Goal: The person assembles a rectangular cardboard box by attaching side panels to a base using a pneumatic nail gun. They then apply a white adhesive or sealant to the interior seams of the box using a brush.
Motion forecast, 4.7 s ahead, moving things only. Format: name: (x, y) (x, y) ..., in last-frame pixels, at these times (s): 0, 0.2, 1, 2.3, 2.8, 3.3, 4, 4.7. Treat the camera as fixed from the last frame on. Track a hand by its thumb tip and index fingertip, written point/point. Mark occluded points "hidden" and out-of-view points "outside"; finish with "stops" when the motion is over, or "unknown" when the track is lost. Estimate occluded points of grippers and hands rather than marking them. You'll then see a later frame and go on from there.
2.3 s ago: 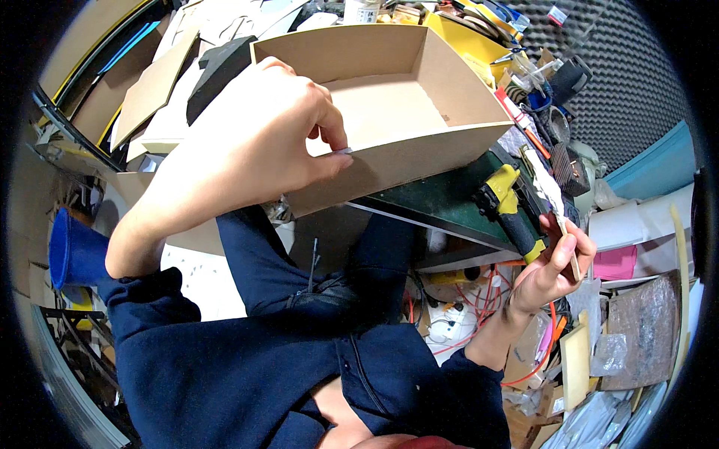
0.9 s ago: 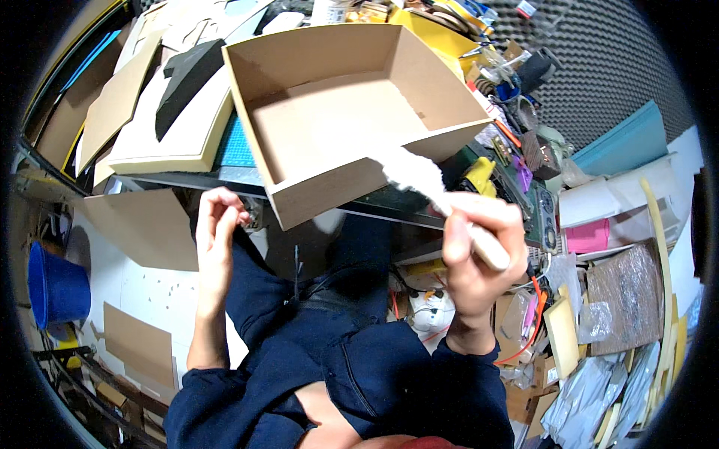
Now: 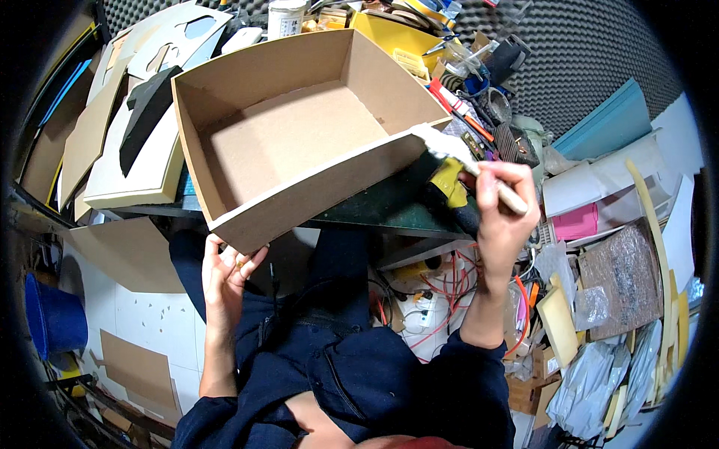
open brown cardboard box: (298, 135) (300, 133) (298, 131) (273, 141) (297, 132) (311, 149) (319, 152) (325, 142)
glue-covered brush with wooden handle: (469, 164) (468, 163) (486, 146) (438, 206) (456, 70) (512, 238) (485, 266) (499, 228)
left hand: (227, 253)/(230, 228) (228, 254)/(228, 226) (230, 256)/(229, 223) (252, 266)/(237, 239) (254, 255)/(216, 223) (208, 213)/(173, 193) (202, 211)/(172, 195) (228, 162)/(166, 142)
right hand: (484, 170)/(486, 167) (488, 168)/(488, 164) (500, 157)/(501, 152) (480, 247)/(476, 223) (482, 98)/(473, 87) (528, 266)/(526, 254) (492, 284)/(504, 278) (530, 255)/(516, 238)

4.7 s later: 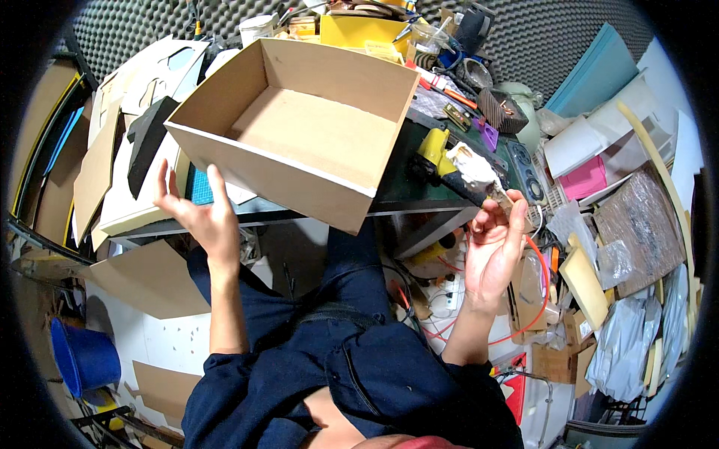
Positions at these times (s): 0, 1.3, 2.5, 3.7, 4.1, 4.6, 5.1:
open brown cardboard box: (301, 132) (293, 126) (289, 124) (289, 137) (293, 125) (289, 123) (295, 119)
glue-covered brush with wooden handle: (490, 184) (422, 209) (416, 191) (406, 208) (378, 215) (400, 186) (451, 157)
left hand: (224, 170)/(167, 160) (304, 213)/(284, 156) (298, 214)/(287, 171) (306, 227)/(256, 155) (313, 208)/(293, 182) (306, 204)/(296, 190) (312, 192)/(299, 183)
right hand: (527, 205)/(510, 191) (458, 230)/(466, 219) (453, 202)/(465, 201) (442, 234)/(461, 207) (399, 235)/(424, 218) (420, 197)/(439, 193) (488, 160)/(488, 163)

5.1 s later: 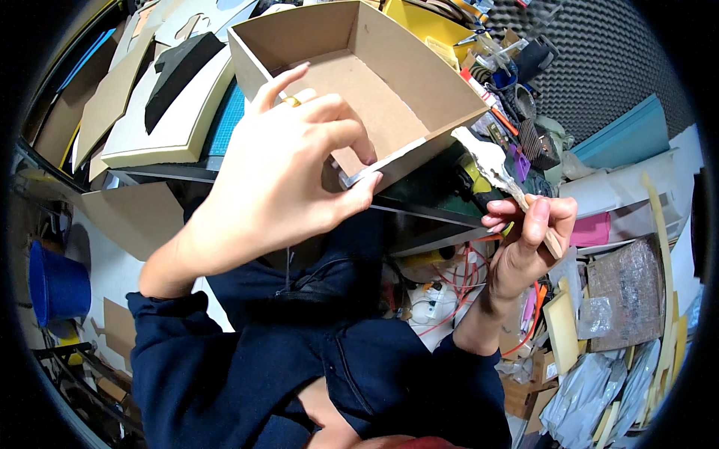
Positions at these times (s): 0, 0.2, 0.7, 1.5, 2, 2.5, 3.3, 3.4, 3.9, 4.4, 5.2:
open brown cardboard box: (357, 92) (374, 95) (362, 111) (377, 105) (349, 103) stops
glue-covered brush with wooden handle: (507, 183) (511, 190) (525, 218) (493, 181) (489, 171) (436, 213) (499, 159) (511, 150) (493, 162) (521, 147) (523, 140)
left hand: (363, 176)/(351, 162) (373, 158)/(377, 122) (419, 132)/(412, 94) (253, 98)/(265, 121) (342, 221)/(287, 159) (340, 215)/(295, 161) (333, 214)/(285, 155) stops
right hand: (543, 198)/(536, 199) (546, 207)/(535, 207) (556, 237)/(541, 237) (518, 196)/(518, 194) (512, 184)/(513, 188) (463, 233)/(479, 223) (527, 160)/(525, 168) (527, 157)/(527, 166) (521, 166)/(521, 173) (538, 149)/(536, 159) (542, 142)/(539, 150)

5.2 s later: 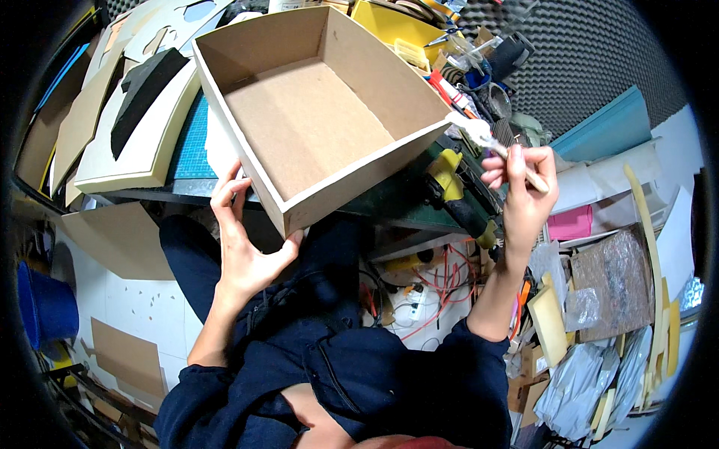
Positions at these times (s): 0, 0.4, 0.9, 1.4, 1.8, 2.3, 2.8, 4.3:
open brown cardboard box: (309, 116) (310, 115) (313, 114) (307, 111) (266, 139) (277, 145) (279, 123) (280, 117)
glue-covered brush with wooden handle: (495, 146) (488, 157) (511, 138) (479, 109) (432, 204) (461, 200) (441, 214) (398, 187)
left hand: (297, 232)/(246, 178) (295, 232)/(245, 177) (291, 231)/(242, 175) (247, 226)/(207, 177) (166, 188)/(163, 154) (297, 246)/(172, 173) (299, 234)/(199, 138) (298, 224)/(210, 150)
right hand: (515, 147)/(512, 155) (513, 155)/(510, 162) (533, 144)/(523, 149) (476, 148)/(474, 130) (408, 286)/(429, 240) (488, 256)/(485, 222) (470, 248)/(473, 223) (431, 205)/(438, 204)

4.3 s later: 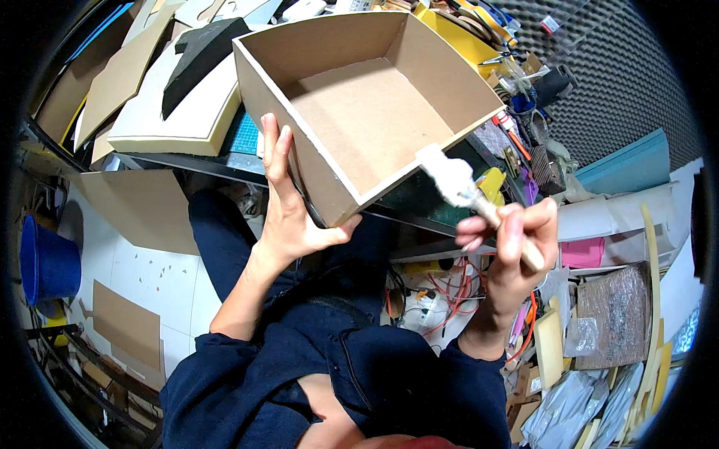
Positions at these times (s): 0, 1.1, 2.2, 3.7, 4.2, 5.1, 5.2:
open brown cardboard box: (357, 110) (343, 106) (350, 111) (365, 110) (365, 109) (393, 102) (401, 102)
glue-covered brush with wooden handle: (476, 199) outside (431, 242) (507, 162) (520, 157) (535, 206) (533, 210)
left hand: (358, 217)/(289, 129) (366, 240)/(296, 139) (361, 224)/(291, 127) (349, 219)/(276, 131) (340, 214)/(272, 125) (344, 166)/(356, 127) (362, 155)/(379, 119)
right hand: (506, 220)/(505, 219) outside (465, 267)/(485, 258) (536, 161)/(530, 178) (545, 161)/(538, 170) (556, 232)/(549, 223) (552, 235)/(546, 225)

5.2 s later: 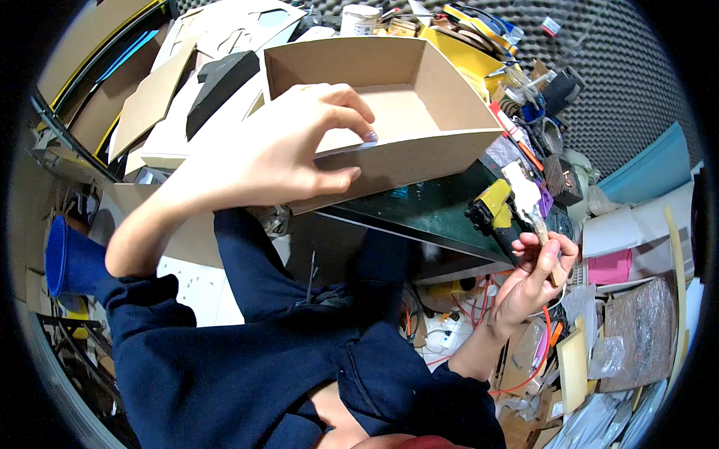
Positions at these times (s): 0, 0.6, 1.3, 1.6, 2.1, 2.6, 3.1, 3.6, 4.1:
open brown cardboard box: (380, 118) (378, 133) (374, 134) (392, 133) (370, 129) (368, 129) (368, 131) stops
glue-covered brush with wooden handle: (535, 218) (523, 238) (519, 234) (522, 223) (487, 191) (525, 180) (522, 188) (501, 193) (526, 190)
left hand: (346, 168)/(362, 135) (437, 146)/(445, 123) (419, 152)/(410, 130) (367, 164)/(371, 131) (314, 177)/(313, 155) (308, 170)/(305, 153) (298, 177)/(294, 164) stops
right hand: (555, 243)/(549, 233) (542, 261)/(537, 252) (535, 261)/(535, 249) (533, 251)/(538, 241) (492, 208)/(500, 198) (526, 194)/(527, 191) (526, 203)/(528, 198) (512, 208)/(514, 201) (533, 202)/(532, 197)

